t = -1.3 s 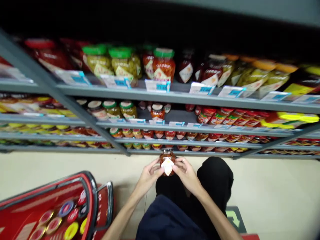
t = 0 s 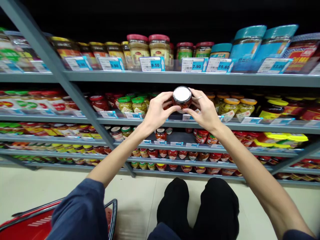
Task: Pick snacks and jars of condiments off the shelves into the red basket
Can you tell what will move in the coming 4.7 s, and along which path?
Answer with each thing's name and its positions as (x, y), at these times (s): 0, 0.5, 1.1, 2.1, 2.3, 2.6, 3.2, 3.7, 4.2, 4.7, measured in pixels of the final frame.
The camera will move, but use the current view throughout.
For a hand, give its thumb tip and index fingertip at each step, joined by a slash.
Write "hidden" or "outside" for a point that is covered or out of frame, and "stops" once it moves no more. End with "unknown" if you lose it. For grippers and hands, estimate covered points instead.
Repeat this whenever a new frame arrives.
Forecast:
right hand: (181, 110)/(186, 86) (183, 110)/(184, 93) (197, 103)/(195, 96) (200, 116)/(200, 117) (199, 116)/(200, 117) (198, 114)/(200, 118) (197, 115)/(200, 117) (196, 115)/(199, 115) (195, 115)/(196, 115) (197, 115)/(197, 117)

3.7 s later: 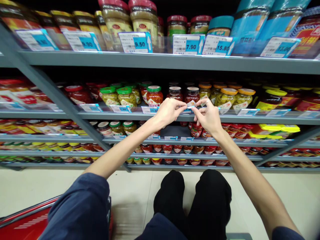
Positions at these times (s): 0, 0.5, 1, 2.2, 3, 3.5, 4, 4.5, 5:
red chili sauce jar with red lid: hidden hidden hidden hidden hidden hidden (34, 212) (192, 161) (211, 169)
left hand: (187, 107)/(187, 112) (182, 108)/(183, 108) (178, 107)/(177, 107) (178, 98)/(180, 90) (40, 182)/(46, 186) unknown
right hand: (191, 107)/(194, 107) (190, 108)/(192, 108) (192, 107)/(193, 110) (191, 97)/(190, 88) unknown

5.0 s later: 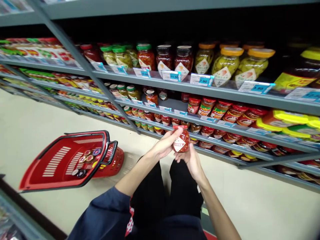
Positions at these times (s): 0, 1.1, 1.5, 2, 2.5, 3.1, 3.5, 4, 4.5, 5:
red chili sauce jar with red lid: (181, 139) (179, 132) (168, 131) (175, 139) (166, 133) (157, 131) (151, 127) (148, 128) (114, 104) (71, 51)
left hand: (182, 130)/(185, 134) (176, 135)/(181, 127) (165, 135)/(170, 126) (173, 142)/(178, 131) (163, 136)/(168, 126) (152, 131)/(159, 122) (143, 128)/(153, 119) (141, 128)/(150, 120) (100, 106)/(116, 98) (74, 74)/(78, 70)
right hand: (193, 142)/(178, 148) (181, 141)/(183, 135) (170, 130)/(168, 118) (174, 136)/(174, 127) (164, 130)/(166, 122) (155, 127)/(156, 118) (147, 128)/(151, 115) (146, 128)/(149, 117) (99, 99)/(109, 90) (58, 45)/(62, 33)

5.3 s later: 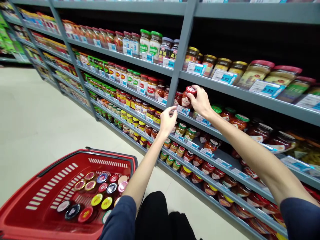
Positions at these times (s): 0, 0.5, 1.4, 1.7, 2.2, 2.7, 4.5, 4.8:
red chili sauce jar with red lid: (188, 97) (188, 105) (189, 103) (189, 103) (188, 104) (188, 103) (190, 105) (190, 105)
paste jar with pink lid and green label: hidden hidden hidden hidden hidden hidden (120, 179) (169, 178)
left hand: (176, 111)/(178, 108) (179, 107)/(182, 105) (178, 105)/(180, 104) (178, 106)/(179, 107) (179, 102)/(181, 101) (179, 94)/(181, 95) (124, 179)/(121, 173) (160, 191)/(166, 164)
right hand: (188, 93)/(191, 86) (187, 102)/(189, 98) (186, 105)/(187, 108) (186, 109)/(186, 113) (186, 105)/(186, 104) (187, 104)/(187, 99) outside/(184, 239) (201, 211)/(191, 194)

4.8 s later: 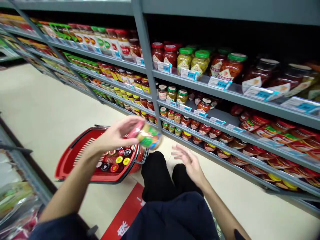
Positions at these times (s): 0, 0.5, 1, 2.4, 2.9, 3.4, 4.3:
paste jar with pink lid and green label: (147, 135) (232, 165) (241, 164) (195, 196) (188, 177) (192, 187) (228, 186)
left hand: (137, 144)/(143, 124) (238, 177)/(243, 143) (250, 175)/(238, 157) (197, 202)/(192, 188) (189, 185)/(185, 171) (192, 193)/(188, 179) (229, 194)/(223, 174)
right hand: (182, 157)/(177, 147) (229, 179)/(236, 158) (241, 185)/(252, 168) (199, 201)/(197, 186) (191, 183)/(191, 171) (194, 193)/(195, 180) (234, 199)/(239, 180)

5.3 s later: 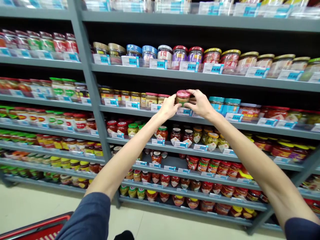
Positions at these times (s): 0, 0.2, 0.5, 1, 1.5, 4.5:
right hand: (182, 105)/(184, 91) (183, 105)/(184, 96) (182, 103)/(183, 98) (185, 102)/(185, 94) (193, 109)/(191, 111) outside

